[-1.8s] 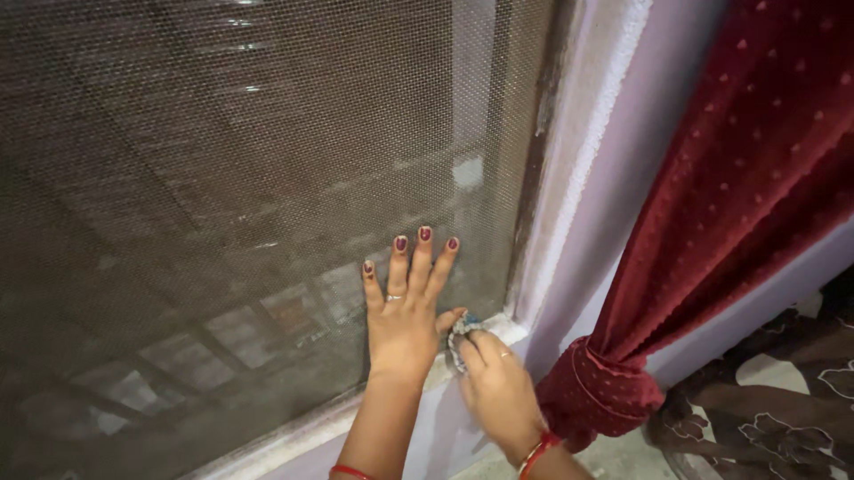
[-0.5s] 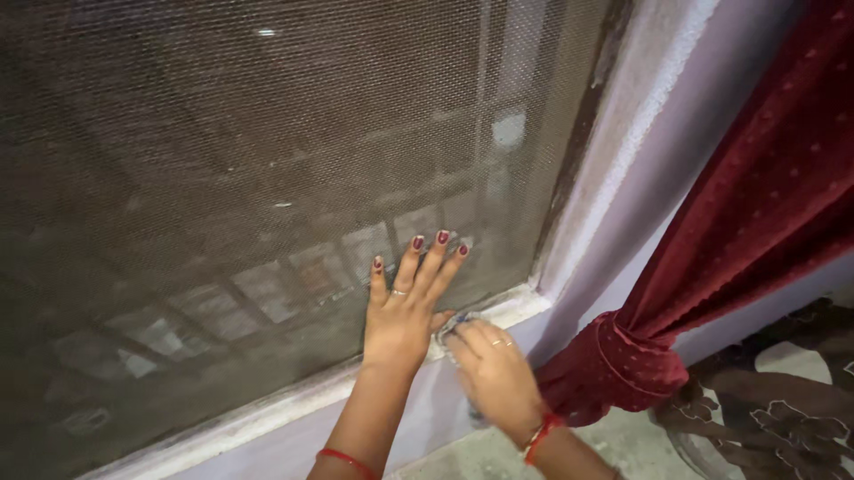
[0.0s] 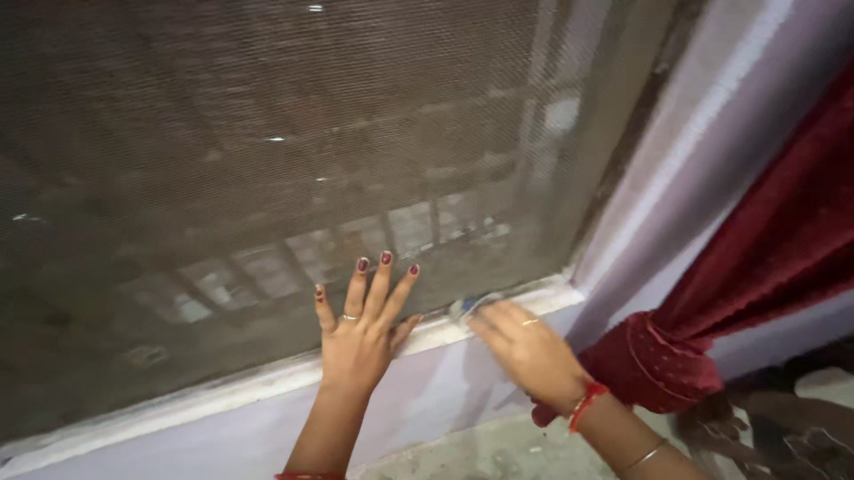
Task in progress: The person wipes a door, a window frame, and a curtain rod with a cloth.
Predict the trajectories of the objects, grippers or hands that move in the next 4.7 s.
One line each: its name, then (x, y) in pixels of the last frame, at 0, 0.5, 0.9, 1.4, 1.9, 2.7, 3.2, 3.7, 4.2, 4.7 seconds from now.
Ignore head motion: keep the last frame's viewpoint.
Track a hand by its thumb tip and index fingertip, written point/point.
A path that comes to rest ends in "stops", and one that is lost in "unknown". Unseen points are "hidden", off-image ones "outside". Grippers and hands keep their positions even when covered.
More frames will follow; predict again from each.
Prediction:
blue and grey checked cloth: (472, 311) (433, 328) (373, 346) (371, 344) (263, 374) (180, 403) (191, 403) (199, 395) (298, 363) (342, 354)
left hand: (419, 317)/(414, 269) (327, 343)/(280, 294) (318, 353)/(268, 295) (296, 358)/(264, 298) (166, 395)/(139, 338) (41, 440)/outside (129, 417)/outside (125, 409)/outside (151, 378)/(47, 403) (159, 371)/(120, 405)
right hand: (496, 346)/(473, 318) (467, 350)/(433, 327) (408, 366)/(381, 347) (407, 361)/(378, 347) (300, 390)/(266, 377) (218, 420)/(191, 407) (229, 424)/(197, 406) (250, 416)/(207, 396) (322, 391)/(293, 371) (371, 380)/(340, 360)

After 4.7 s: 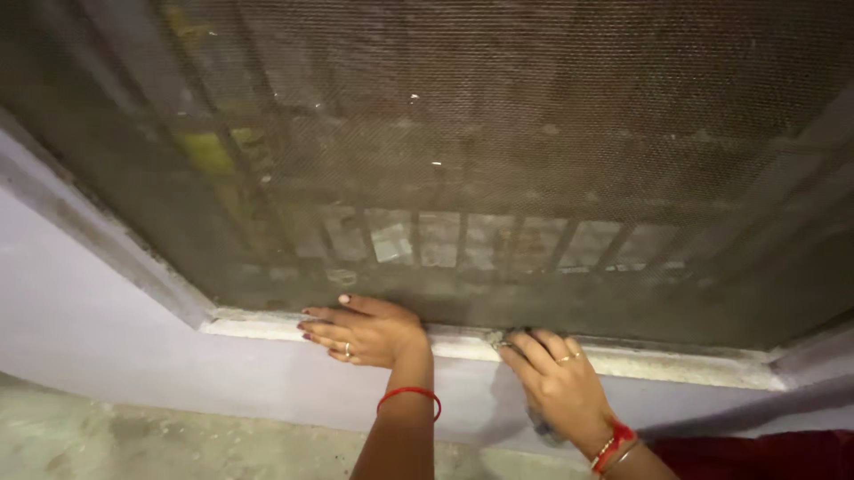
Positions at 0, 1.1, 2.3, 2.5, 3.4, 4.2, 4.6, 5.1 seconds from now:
blue and grey checked cloth: (504, 341) (569, 351) (592, 348) (630, 356) (721, 367) (697, 365) (579, 344) (571, 342)
right hand: (525, 377)/(504, 347) (584, 375)/(565, 350) (613, 376)/(599, 350) (648, 379)/(637, 356) (729, 378)/(725, 361) (699, 378)/(695, 357) (599, 375)/(581, 343) (597, 366)/(573, 338)

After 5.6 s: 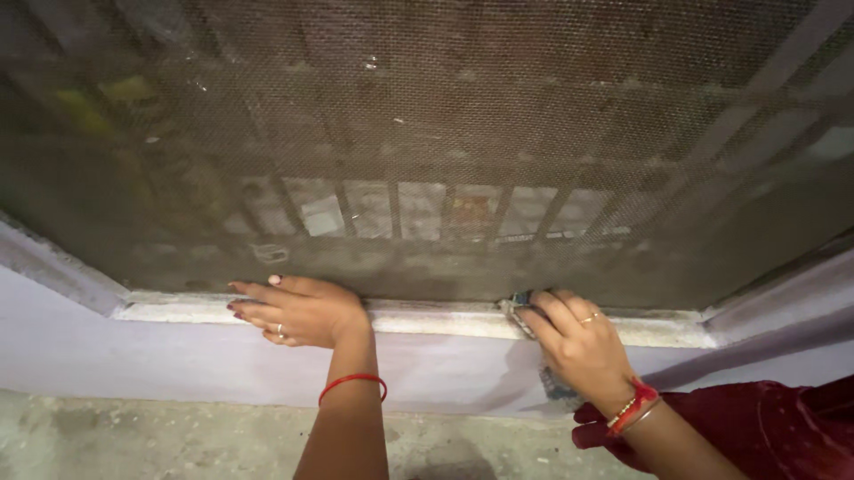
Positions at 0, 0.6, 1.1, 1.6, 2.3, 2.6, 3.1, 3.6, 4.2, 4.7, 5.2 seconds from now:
blue and grey checked cloth: (519, 311) (430, 308) (297, 303) (213, 303) (240, 379) (202, 376) (74, 362) (181, 358) (166, 342) (110, 333) (36, 317)
left hand: (273, 276)/(230, 285) (274, 276)/(229, 286) (211, 307)/(157, 312) (104, 320)/(32, 324) (56, 337)/(38, 306) (37, 336)/(8, 311) outside outside outside outside outside
right hand: (544, 332)/(522, 307) (455, 330)/(431, 303) (325, 330)/(298, 305) (240, 324)/(215, 302) (192, 322)/(162, 299) (174, 323)/(142, 300) (42, 308)/outside (141, 326)/(125, 311) (119, 305)/(108, 297) (102, 295)/(58, 272) (32, 249)/outside

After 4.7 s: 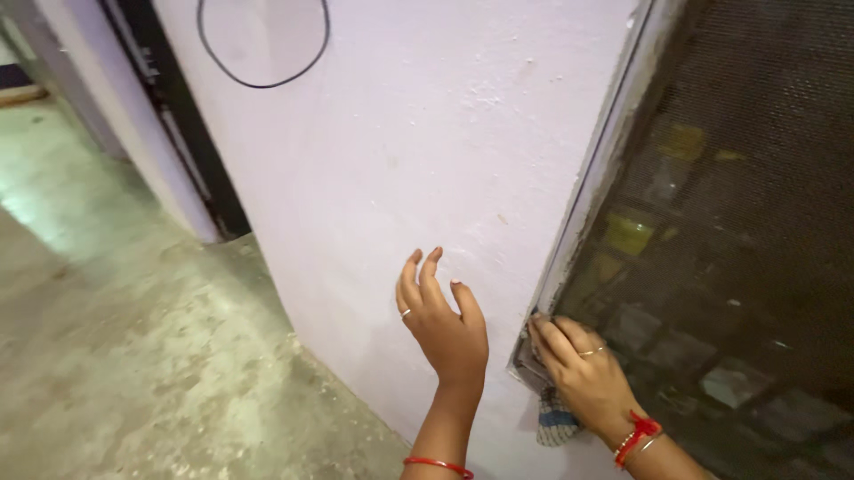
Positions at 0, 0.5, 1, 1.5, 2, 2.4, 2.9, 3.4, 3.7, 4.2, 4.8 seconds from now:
blue and grey checked cloth: (548, 397) (556, 373) (561, 363) (560, 366) (564, 326) (554, 320) (564, 298) (568, 295) (562, 286) (577, 255) (545, 298)
left hand: (454, 284)/(439, 254) (473, 265)/(458, 231) (462, 260)/(448, 226) (480, 251)/(466, 212) (488, 227)/(484, 183) (517, 201)/(521, 148) (534, 208)/(536, 147) (538, 210)/(542, 150) (553, 212)/(544, 152) (567, 229)/(558, 164) (557, 229)/(563, 174)
right hand: (554, 364)/(535, 331) (573, 323)/(552, 286) (576, 302)/(560, 273) (571, 304)/(556, 276) (588, 249)/(573, 217) (580, 254)/(570, 216) (603, 220)/(592, 179) (602, 209)/(594, 171) (596, 211)/(592, 164) (612, 194)/(633, 154) (572, 245)/(580, 220)

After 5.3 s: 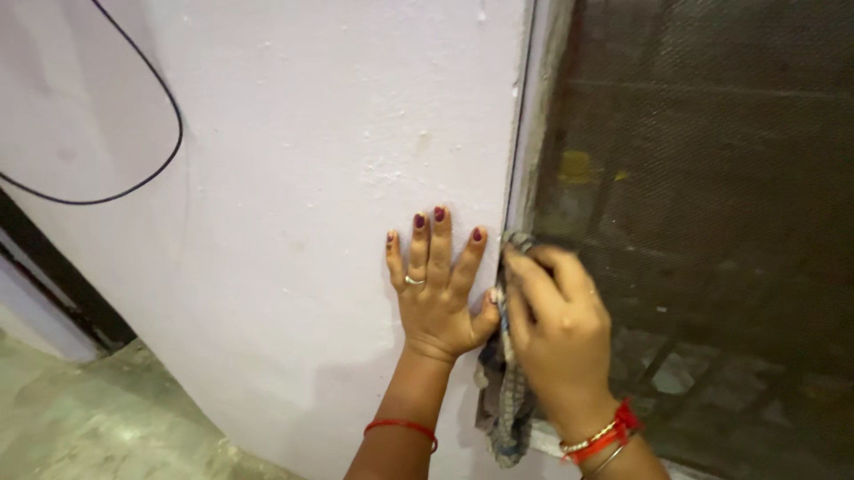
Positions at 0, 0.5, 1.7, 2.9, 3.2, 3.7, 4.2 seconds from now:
blue and grey checked cloth: (504, 367) (527, 347) (528, 318) (539, 288) (593, 173) (601, 226) (682, 54)
left hand: (493, 284)/(481, 227) (494, 284)/(481, 227) (492, 286)/(479, 228) (491, 282)/(471, 218) (515, 208)/(495, 104) outside unknown
right hand: (511, 280)/(512, 252) (523, 252)/(534, 198) (528, 226)/(527, 186) (533, 162)/(523, 131) outside (576, 75)/(551, 25) outside

